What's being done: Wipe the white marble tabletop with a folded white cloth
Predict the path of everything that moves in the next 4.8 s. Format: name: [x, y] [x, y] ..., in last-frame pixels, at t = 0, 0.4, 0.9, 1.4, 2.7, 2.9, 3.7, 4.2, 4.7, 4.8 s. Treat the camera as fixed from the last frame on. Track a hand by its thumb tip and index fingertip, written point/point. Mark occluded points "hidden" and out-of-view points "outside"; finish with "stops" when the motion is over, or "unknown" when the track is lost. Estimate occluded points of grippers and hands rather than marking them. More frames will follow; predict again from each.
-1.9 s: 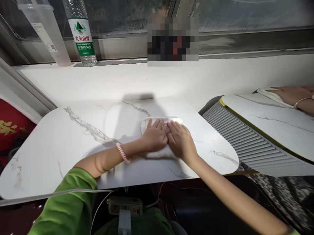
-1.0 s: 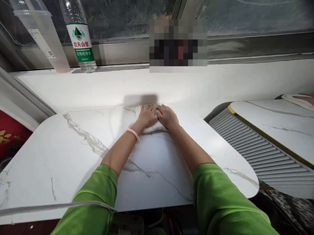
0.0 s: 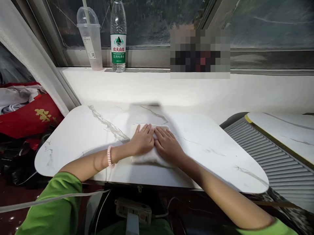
folded white cloth: [151, 145] [147, 119] [144, 143] [134, 141] [118, 145] [113, 125] [98, 144] [71, 152] [94, 119] [94, 119]
left hand: [153, 137]/[154, 128] [146, 112]/[148, 107] [145, 136]/[146, 127] [135, 134]/[137, 125] [117, 139]/[120, 130] [113, 120]/[116, 114] [97, 139]/[100, 130] [69, 144]/[75, 135] [92, 114]/[96, 110] [92, 115]/[96, 111]
right hand: [157, 138]/[153, 130] [150, 112]/[146, 108] [149, 137]/[147, 129] [139, 134]/[136, 127] [120, 141]/[119, 130] [117, 120]/[116, 116] [99, 139]/[100, 128] [69, 147]/[74, 134] [96, 114]/[96, 110] [96, 115]/[96, 111]

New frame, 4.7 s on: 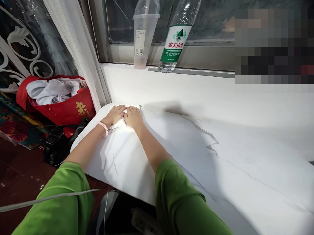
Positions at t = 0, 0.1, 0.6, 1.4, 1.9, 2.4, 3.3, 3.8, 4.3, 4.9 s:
folded white cloth: [124, 117] [124, 118] [138, 173] [149, 121] [159, 156] [182, 163] [187, 162] [200, 157] [201, 143] [301, 220]
left hand: [124, 112]/[127, 109] [124, 114]/[127, 110] [140, 164]/[142, 149] [151, 116]/[152, 112] [163, 150]/[163, 140] [185, 154]/[186, 143] [191, 154]/[192, 143] [207, 150]/[203, 137] [205, 137]/[203, 129] outside/[306, 188]
right hand: [127, 113]/[127, 109] [127, 115]/[127, 110] [143, 166]/[141, 149] [154, 118]/[152, 111] [167, 154]/[163, 141] [190, 158]/[184, 144] [198, 158]/[192, 144] [212, 147]/[200, 139] [212, 137]/[202, 130] outside/[298, 188]

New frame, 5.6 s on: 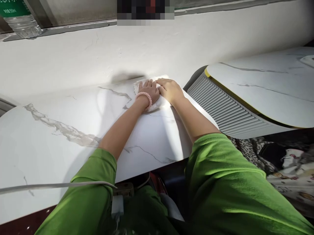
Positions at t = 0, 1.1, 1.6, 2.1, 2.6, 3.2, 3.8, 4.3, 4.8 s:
folded white cloth: [153, 94] [118, 108] [115, 102] [102, 159] [91, 119] [88, 118] [66, 177] [58, 121] [50, 137]
left hand: [156, 89]/[154, 82] [116, 100]/[117, 94] [112, 96]/[115, 90] [98, 152]/[100, 137] [86, 113]/[89, 104] [82, 112]/[87, 104] [58, 171]/[64, 152] [51, 115]/[56, 108] [43, 132]/[49, 122]
right hand: [160, 88]/[153, 83] [119, 100]/[116, 96] [113, 95]/[113, 90] [99, 155]/[99, 137] [89, 114]/[87, 106] [86, 113]/[86, 106] [62, 172]/[63, 153] [53, 116]/[55, 111] [45, 133]/[48, 122]

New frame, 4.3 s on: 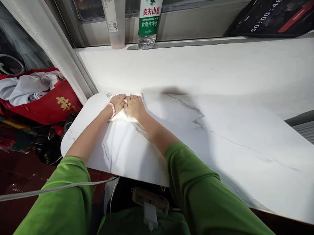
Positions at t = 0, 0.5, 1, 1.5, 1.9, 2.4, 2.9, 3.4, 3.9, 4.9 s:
folded white cloth: [125, 108] [118, 118] [83, 149] [104, 111] [121, 110] [145, 152] [155, 107] [174, 155] [180, 114] [212, 161]
left hand: [123, 102]/[126, 97] [117, 113]/[120, 107] [80, 142]/[88, 130] [103, 105]/[106, 100] [118, 106]/[121, 100] [145, 145]/[149, 132] [154, 102]/[155, 97] [177, 148]/[177, 134] [181, 107]/[182, 101] [224, 156]/[215, 136]
right hand: [126, 103]/[127, 100] [120, 114]/[121, 107] [79, 147]/[87, 130] [104, 106]/[106, 101] [122, 106]/[121, 101] [147, 147]/[143, 132] [160, 104]/[156, 98] [180, 152]/[175, 136] [186, 110]/[181, 105] [225, 157]/[212, 140]

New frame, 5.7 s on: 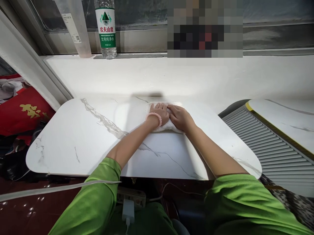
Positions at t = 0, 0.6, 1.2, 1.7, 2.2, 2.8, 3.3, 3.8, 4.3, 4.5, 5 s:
folded white cloth: [165, 117] [207, 151] [198, 120] [189, 117] [167, 152] [163, 109] [158, 123] [148, 145] [144, 108] [144, 108] [135, 150]
left hand: [167, 111]/[166, 105] [212, 145]/[205, 131] [200, 113]/[198, 107] [191, 111]/[189, 105] [171, 146]/[173, 135] [167, 101]/[167, 99] [160, 116]/[161, 111] [150, 138]/[151, 127] [143, 103]/[145, 99] [142, 103]/[144, 98] [136, 141]/[139, 131]
right hand: [169, 113]/[164, 107] [214, 146]/[203, 136] [204, 114]/[195, 108] [194, 111]/[190, 104] [175, 147]/[172, 134] [168, 104]/[166, 99] [163, 117]/[161, 111] [152, 140]/[149, 129] [146, 104]/[144, 98] [145, 104]/[144, 98] [139, 144]/[138, 130]

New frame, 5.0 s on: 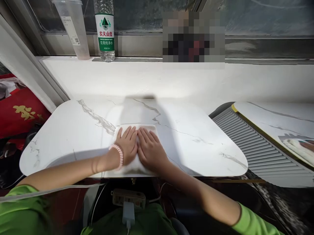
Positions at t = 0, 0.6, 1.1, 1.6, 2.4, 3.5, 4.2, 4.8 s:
folded white cloth: [134, 150] [126, 116] [124, 120] [113, 152] [106, 114] [63, 129] [86, 118] [101, 149]
left hand: [135, 142]/[137, 131] [126, 110]/[129, 106] [123, 114]/[125, 108] [111, 144]/[115, 134] [104, 110]/[107, 105] [61, 123]/[67, 116] [84, 115]/[87, 108] [99, 142]/[103, 133]
right hand: [138, 144]/[136, 131] [129, 111]/[128, 105] [127, 115]/[126, 108] [114, 148]/[113, 134] [107, 110]/[107, 103] [62, 125]/[66, 115] [86, 115]/[86, 108] [103, 144]/[101, 131]

